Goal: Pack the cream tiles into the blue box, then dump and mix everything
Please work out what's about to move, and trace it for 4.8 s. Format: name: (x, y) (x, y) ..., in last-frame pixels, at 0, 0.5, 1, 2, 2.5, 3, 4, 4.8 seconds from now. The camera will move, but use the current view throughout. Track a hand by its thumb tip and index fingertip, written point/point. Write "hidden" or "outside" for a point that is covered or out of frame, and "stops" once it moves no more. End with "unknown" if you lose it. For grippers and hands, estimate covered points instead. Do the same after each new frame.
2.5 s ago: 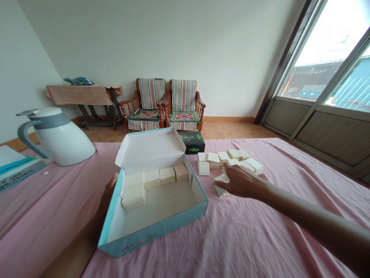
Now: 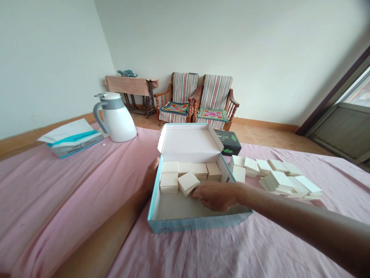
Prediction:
right hand: (203, 203)/(195, 208) (195, 206)/(188, 213) (204, 199)/(200, 207) (203, 203)/(194, 211) (201, 192)/(196, 196) (193, 182)/(190, 172) (206, 174)/(201, 167) (234, 159)/(230, 159)

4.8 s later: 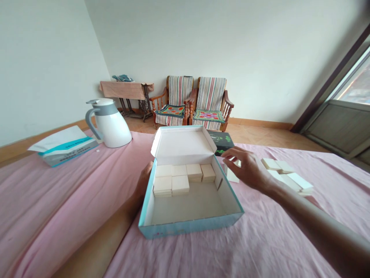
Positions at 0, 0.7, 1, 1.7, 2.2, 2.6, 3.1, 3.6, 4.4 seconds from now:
single cream tile: hidden hidden hidden hidden (175, 167) (202, 166) (208, 169) stops
right hand: (226, 160)/(222, 160) (241, 201)/(240, 207) (242, 204)/(240, 209) (242, 205)/(241, 210) (242, 205)/(240, 210) (242, 205)/(241, 210) (241, 205)/(240, 210) (241, 205)/(240, 211) (257, 186)/(256, 184)

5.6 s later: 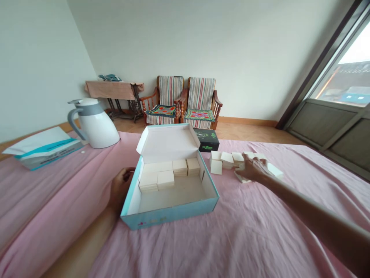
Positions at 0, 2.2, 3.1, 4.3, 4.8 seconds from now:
stack of cream tiles: (243, 175) (238, 189) (238, 189) (235, 187) (232, 187)
small bunch of cream tiles: hidden (240, 165) (238, 173) (234, 183) (232, 182)
right hand: (237, 169)/(242, 155) (238, 173)/(236, 167) (241, 177)/(239, 170) (237, 197)/(233, 182) (233, 195)/(232, 186)

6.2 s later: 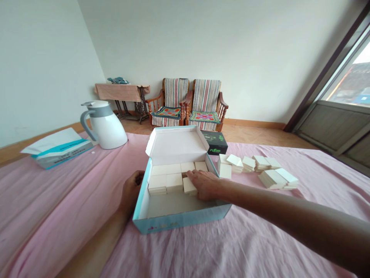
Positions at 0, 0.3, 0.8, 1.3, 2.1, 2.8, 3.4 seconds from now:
stack of cream tiles: (190, 185) (195, 185) (194, 184) (192, 182) (193, 179) stops
small bunch of cream tiles: (190, 183) (194, 182) (194, 182) (193, 179) (193, 176) stops
left hand: (148, 182)/(150, 176) (148, 182)/(150, 176) (148, 183)/(149, 177) (148, 182)/(150, 177) (149, 183)/(149, 178) (145, 173)/(149, 175) (146, 175)/(149, 162)
right hand: (201, 195)/(189, 179) (207, 184)/(203, 179) (211, 207)/(211, 207) (207, 195)/(205, 203) (188, 207)/(188, 208) (213, 181)/(210, 186) (223, 203)/(213, 204)

